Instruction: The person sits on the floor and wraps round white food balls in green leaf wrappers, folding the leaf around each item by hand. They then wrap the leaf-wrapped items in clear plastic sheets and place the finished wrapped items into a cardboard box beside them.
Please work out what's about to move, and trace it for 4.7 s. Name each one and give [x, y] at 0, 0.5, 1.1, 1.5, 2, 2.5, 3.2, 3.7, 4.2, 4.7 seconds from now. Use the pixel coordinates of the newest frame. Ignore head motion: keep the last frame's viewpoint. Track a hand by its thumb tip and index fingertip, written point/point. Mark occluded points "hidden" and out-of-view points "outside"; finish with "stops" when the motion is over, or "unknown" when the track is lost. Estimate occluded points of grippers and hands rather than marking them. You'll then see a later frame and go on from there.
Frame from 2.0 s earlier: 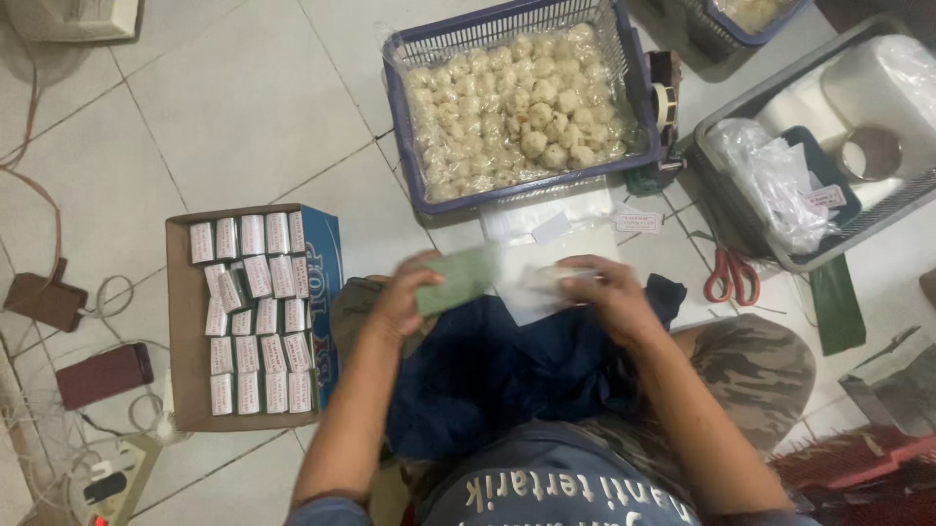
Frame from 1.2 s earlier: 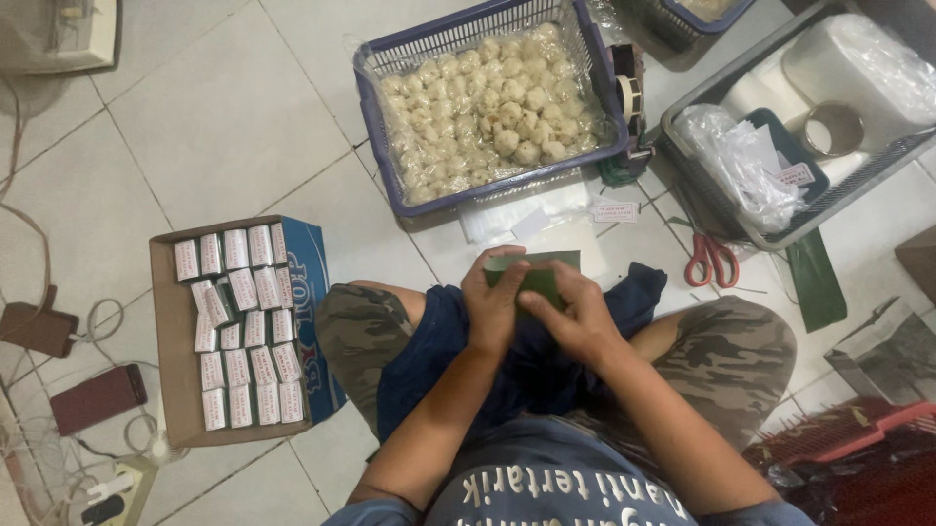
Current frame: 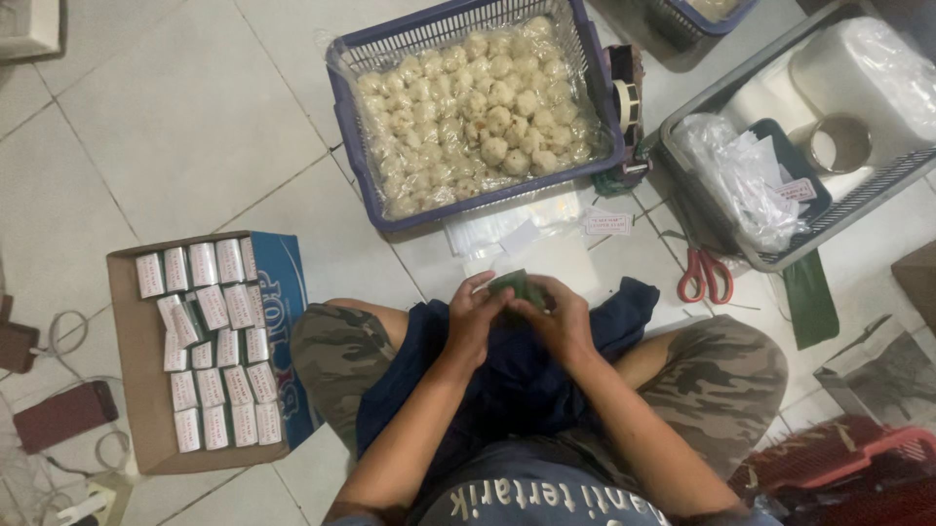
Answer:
green leaf wrapper: [513, 288] [538, 297] [547, 282] [538, 313] [502, 360] [543, 304] [512, 307] [489, 309] [503, 297] [487, 303]
white paper label with red print: [518, 238] [522, 228] [527, 218] [561, 238] [611, 266] [611, 266] [611, 266] [611, 266] [593, 262] [574, 258]
left hand: [507, 293]/[496, 273] [559, 232]/[547, 200] [528, 219]/[523, 215] [494, 289]/[488, 283] [460, 272]/[475, 304] [473, 297]/[467, 301] [516, 310]/[510, 274] [498, 307]/[489, 277] [510, 293]/[503, 265] [495, 297]/[482, 264]
right hand: [516, 304]/[528, 278] [540, 291]/[548, 275] [553, 283]/[558, 262] [555, 313]/[542, 292] [516, 366]/[509, 345] [552, 308]/[561, 285] [534, 301]/[531, 295] [570, 286]/[567, 280] [604, 275]/[604, 262] [582, 271]/[574, 263]

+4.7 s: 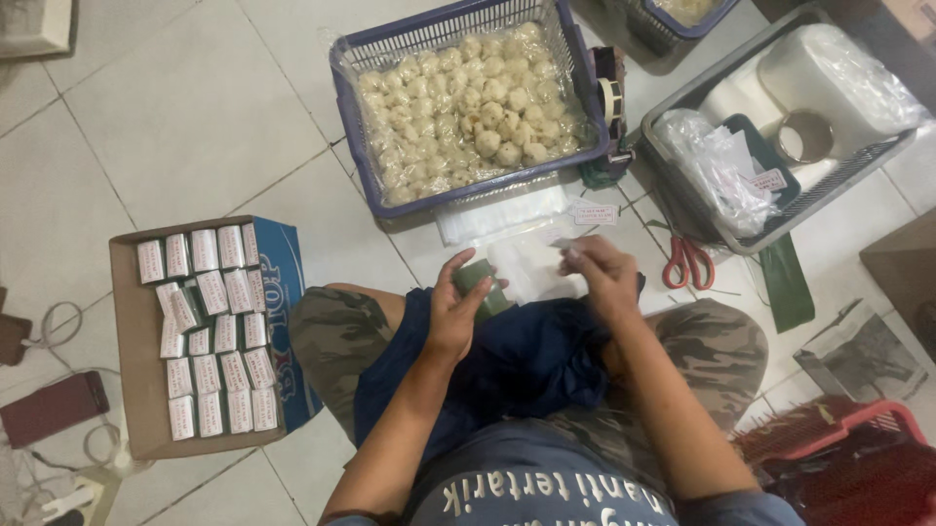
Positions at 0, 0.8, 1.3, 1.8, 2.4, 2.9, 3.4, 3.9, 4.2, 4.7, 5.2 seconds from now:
green leaf wrapper: [481, 288] [448, 297] [455, 296] [493, 288] [487, 282] [472, 272] [497, 274] [520, 280] [521, 271] [526, 259] [523, 268]
white paper label with red print: [565, 244] [514, 326] [522, 314] [524, 285] [509, 280] [484, 276] hidden hidden hidden hidden hidden
left hand: [489, 281]/[476, 250] [456, 290]/[443, 262] [462, 291]/[447, 263] [506, 289]/[490, 251] [501, 285]/[485, 243] [493, 267]/[472, 244] [492, 267]/[490, 253] [503, 268]/[505, 262] [500, 259]/[500, 257] [522, 275]/[517, 262] [519, 285]/[517, 273]
right hand: [572, 256]/[564, 249] [518, 339]/[524, 325] [539, 313]/[536, 312] [536, 280]/[540, 261] [524, 275]/[525, 261] [503, 302]/[503, 264] [515, 285]/[512, 246] [630, 168]/[630, 159] [614, 160]/[612, 160] [615, 178]/[618, 179] [535, 277]/[547, 248]

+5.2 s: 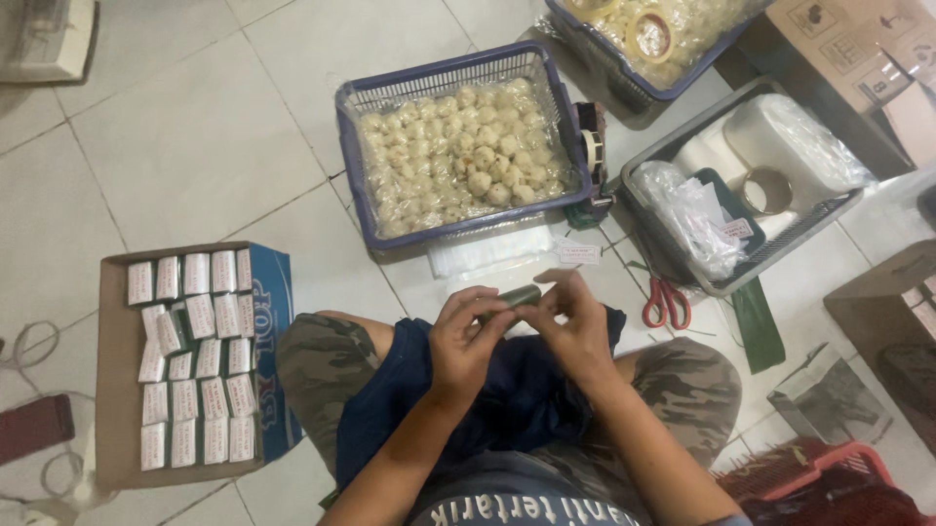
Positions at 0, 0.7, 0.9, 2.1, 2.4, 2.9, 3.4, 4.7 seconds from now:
green leaf wrapper: [510, 301] [435, 325] [227, 321] hidden hidden hidden hidden hidden
clear plastic sheet: [524, 281] [524, 281] [524, 281] [524, 281] [524, 281] [524, 281] [519, 293] [514, 319]
labelled leaf-wrapped packet: [173, 330] [173, 330] [173, 330] [201, 315] hidden hidden hidden hidden
left hand: [506, 317]/[504, 306] [430, 335]/[423, 314] [255, 328]/[229, 332] [210, 335]/[192, 336] [239, 287]/[181, 286] [468, 283]/[457, 266] [484, 297]/[482, 296] [471, 298]/[466, 309]
right hand: [522, 310]/[533, 283] [457, 330]/[446, 280] [447, 341]/[436, 291] [466, 341]/[462, 317] [494, 339]/[491, 318] [608, 285]/[608, 278] [560, 285]/[561, 278] [534, 307]/[529, 305]

